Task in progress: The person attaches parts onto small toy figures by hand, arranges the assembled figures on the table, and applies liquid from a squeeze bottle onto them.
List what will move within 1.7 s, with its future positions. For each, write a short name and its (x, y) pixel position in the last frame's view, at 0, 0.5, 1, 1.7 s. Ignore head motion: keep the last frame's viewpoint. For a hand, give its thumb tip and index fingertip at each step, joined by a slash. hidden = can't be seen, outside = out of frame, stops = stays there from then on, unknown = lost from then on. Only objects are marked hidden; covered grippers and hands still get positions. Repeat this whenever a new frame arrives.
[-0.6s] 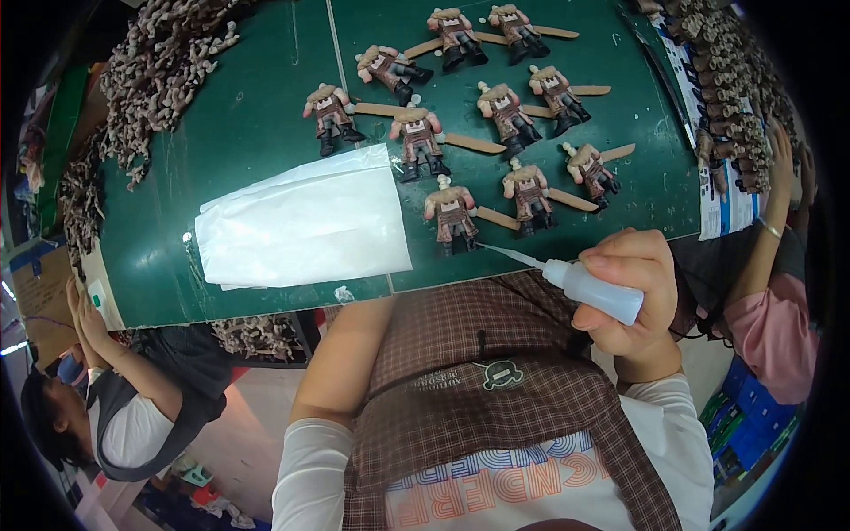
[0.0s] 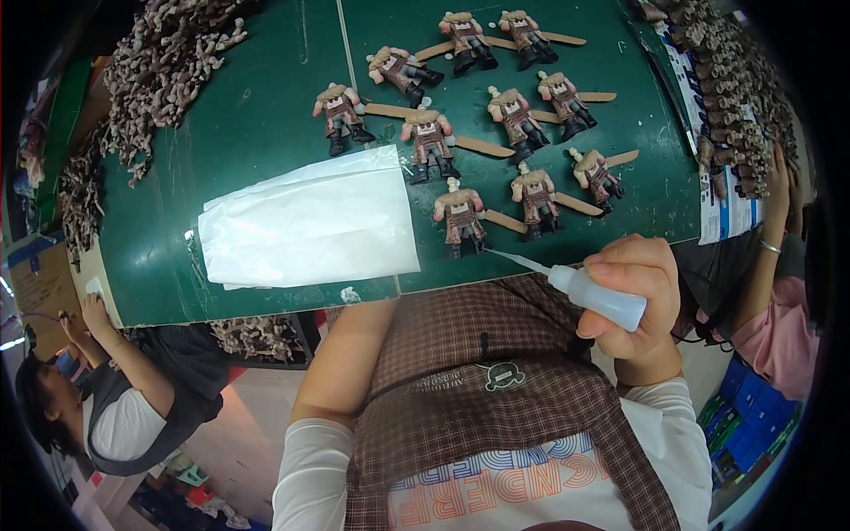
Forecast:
translucent plastic squeeze bottle with thin nozzle: (596, 296) (592, 223) (571, 214) (657, 224)
left hand: (392, 197)/(418, 197) (398, 196)/(425, 198) (400, 197)/(428, 200) (422, 218)/(443, 222)
right hand: (563, 334)/(594, 265) (553, 260)/(593, 185) (536, 255)/(567, 180) (621, 243)/(660, 198)

